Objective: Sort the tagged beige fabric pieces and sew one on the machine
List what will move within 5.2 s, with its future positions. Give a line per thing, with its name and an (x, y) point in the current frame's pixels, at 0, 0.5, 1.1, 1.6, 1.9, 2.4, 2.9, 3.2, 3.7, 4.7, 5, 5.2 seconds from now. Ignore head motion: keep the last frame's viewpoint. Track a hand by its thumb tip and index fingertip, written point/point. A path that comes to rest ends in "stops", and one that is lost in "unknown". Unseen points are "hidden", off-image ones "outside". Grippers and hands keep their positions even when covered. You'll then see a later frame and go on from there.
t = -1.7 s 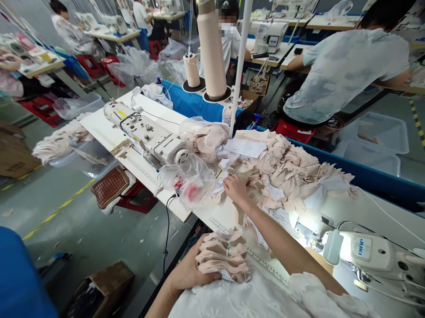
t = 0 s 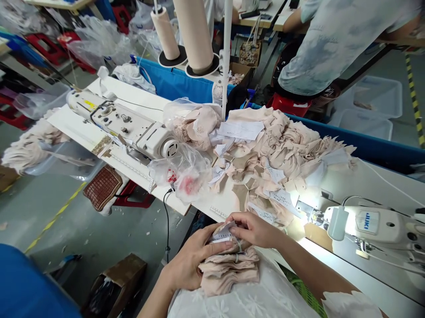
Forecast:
stack of beige fabric pieces: (229, 265) (227, 259) (222, 253) (220, 246) (218, 242) (215, 234) (212, 231) (213, 232) (213, 221) (224, 236) (229, 239) (233, 241)
tagged beige fabric piece: (222, 234) (221, 227) (221, 217) (219, 214) (219, 208) (220, 187) (217, 192) (217, 192) (228, 189) (248, 187) stops
tagged beige fabric piece: (218, 178) (218, 178) (218, 178) (218, 178) (218, 178) (218, 178) (217, 175) (216, 180) (216, 182) (216, 213) (223, 218) (223, 217)
left hand: (225, 277)/(233, 243) (222, 266)/(230, 236) (217, 266)/(225, 235) (213, 263)/(226, 237) (210, 251)/(214, 212) (209, 248)/(215, 219) (209, 247)/(214, 227) (209, 245)/(213, 227) (210, 232)/(212, 213) (225, 244)/(230, 227) (231, 248)/(233, 233) (231, 246)/(236, 234)
right hand: (230, 231)/(227, 232) (232, 233)/(226, 232) (222, 219)/(227, 224) (228, 213)/(226, 215) (224, 216)/(225, 220) (228, 190)/(228, 192) (222, 172)/(220, 170) (221, 179)/(219, 176) (240, 189)/(240, 191) (227, 219)/(217, 212) (234, 222)/(223, 218) (237, 223)/(226, 218)

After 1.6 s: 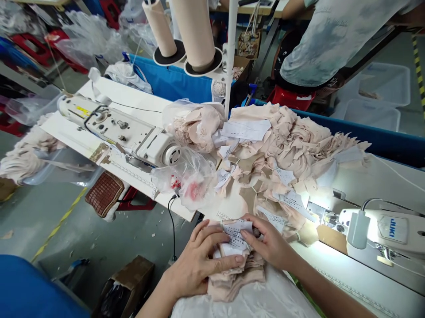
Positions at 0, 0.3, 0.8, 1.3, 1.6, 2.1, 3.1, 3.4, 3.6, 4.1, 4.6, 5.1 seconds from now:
stack of beige fabric pieces: (236, 268) (232, 261) (228, 251) (225, 247) (226, 249) (224, 236) (238, 253) (244, 258) (248, 259) (251, 267) (253, 275) (250, 271)
tagged beige fabric piece: (235, 237) (233, 227) (230, 198) (228, 205) (228, 205) (238, 200) (259, 194) (259, 194) (259, 194) (259, 194) (254, 194) (251, 200)
tagged beige fabric piece: (223, 180) (223, 180) (223, 180) (223, 180) (222, 185) (223, 188) (226, 224) (235, 230) (234, 229) hidden hidden hidden
left hand: (229, 286)/(242, 259) (225, 272)/(226, 229) (224, 268)/(227, 233) (223, 268)/(226, 243) (223, 265)/(225, 243) (223, 250)/(223, 226) (243, 268)/(245, 245) (249, 272)/(249, 251) (249, 268)/(251, 251) (247, 277)/(248, 242) (251, 296)/(256, 275) (250, 297)/(252, 271)
right hand: (241, 229)/(238, 229) (236, 230)/(236, 233) (237, 197)/(237, 199) (228, 176)/(226, 174) (227, 184)/(225, 181) (249, 196)/(249, 198) (238, 230)/(227, 223) (247, 235)/(234, 231) (251, 236)/(238, 231) (255, 247)/(242, 241) (259, 188)/(257, 186) (254, 199)/(256, 197)

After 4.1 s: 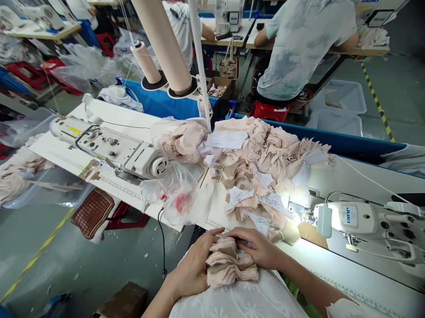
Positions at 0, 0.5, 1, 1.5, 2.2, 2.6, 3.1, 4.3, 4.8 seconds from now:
stack of beige fabric pieces: (230, 262) (230, 269) (230, 266) (233, 272) (246, 276) (247, 280) (245, 283) (248, 280) (251, 285)
tagged beige fabric piece: (240, 196) (236, 197) (236, 204) (229, 234) (241, 249) hidden hidden hidden hidden
tagged beige fabric piece: hidden hidden hidden (233, 204) (233, 204) (235, 207) (232, 204) (242, 250) hidden
left hand: (226, 272)/(228, 240) (228, 287)/(234, 269) (228, 290)/(231, 267) (232, 290)/(234, 255) (243, 302)/(244, 253) (248, 312)/(250, 277) outside/(243, 263) (246, 314)/(231, 237) (252, 316)/(252, 273)
right hand: (234, 244)/(224, 240) (240, 191)/(239, 189) (238, 202)/(240, 201) (231, 234)/(228, 230) (252, 257)/(234, 252) (242, 207)/(237, 204) (234, 203)/(237, 202) (254, 265)/(248, 265) (262, 268)/(241, 256)

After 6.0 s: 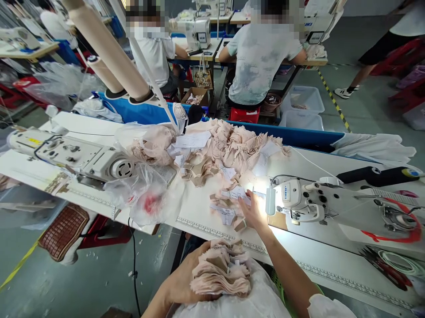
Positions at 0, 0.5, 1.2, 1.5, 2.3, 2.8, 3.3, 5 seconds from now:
stack of beige fabric pieces: (221, 269) (221, 270) (223, 277) (222, 278) (229, 287) (226, 290) (225, 283) (181, 255)
tagged beige fabric piece: (239, 194) (232, 198) (225, 243) (227, 245) (233, 245) (228, 247) (225, 249) hidden
tagged beige fabric piece: hidden hidden (227, 200) (227, 200) (227, 200) (227, 200) (227, 200) (205, 192)
left hand: (223, 300)/(228, 247) (224, 304)/(229, 262) (226, 304)/(230, 257) (226, 301)/(227, 253) (230, 304)/(232, 253) (221, 313)/(225, 257) (224, 313)/(226, 251) (171, 283)/(191, 248)
right hand: (241, 197)/(245, 190) (239, 201)/(235, 198) (229, 234)/(225, 235) (232, 255)/(228, 255) (234, 248)/(236, 255) (228, 244)/(238, 251) (230, 256)/(235, 265) (205, 191)/(209, 192)

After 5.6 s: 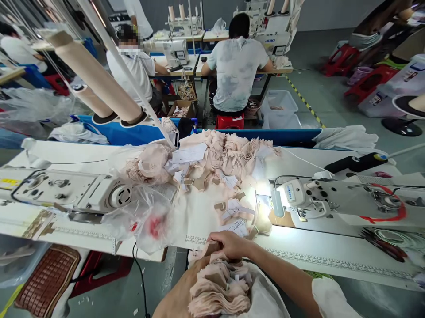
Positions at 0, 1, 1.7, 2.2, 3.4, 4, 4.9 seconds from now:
stack of beige fabric pieces: (219, 286) (257, 302) (248, 302) (241, 296) (232, 291) (226, 294) (224, 292)
tagged beige fabric piece: (211, 248) (243, 258) hidden hidden hidden hidden hidden
tagged beige fabric piece: (236, 228) (236, 228) (235, 229) (230, 227) (214, 216) stops
tagged beige fabric piece: (236, 210) (236, 210) (232, 208) (239, 218) (236, 232) stops
tagged beige fabric piece: (229, 182) (229, 182) (229, 182) (229, 182) (229, 182) (234, 176) (220, 188)
left hand: (220, 310)/(222, 261) outside/(246, 267) outside/(229, 260) outside/(223, 252) (233, 296)/(220, 250) outside/(215, 258) outside/(217, 261)
right hand: (212, 258)/(210, 245) (244, 262)/(247, 266) (239, 210)/(239, 202) (234, 228)/(228, 224) (241, 207)/(234, 202) (240, 178)/(233, 174) (230, 192)/(227, 192)

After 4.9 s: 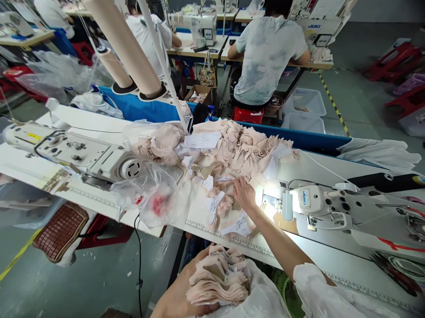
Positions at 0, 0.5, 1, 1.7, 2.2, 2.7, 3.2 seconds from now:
stack of beige fabric pieces: (218, 278) (221, 279) (220, 278) (227, 285) (232, 289) (237, 288) (235, 295)
tagged beige fabric piece: (227, 180) (225, 179) (228, 178) (210, 247) (222, 245) (225, 252) hidden
left hand: (214, 306)/(214, 248) (219, 309)/(221, 250) (217, 315)/(215, 245) outside/(224, 253) outside/(218, 242) outside/(218, 248) (228, 291)/(225, 248)
right hand: (237, 186)/(234, 185) (233, 178)/(233, 175) (236, 177)/(234, 177) (216, 242)/(212, 241) (223, 249)/(225, 250) (228, 253)/(222, 256) (231, 260)/(220, 261)

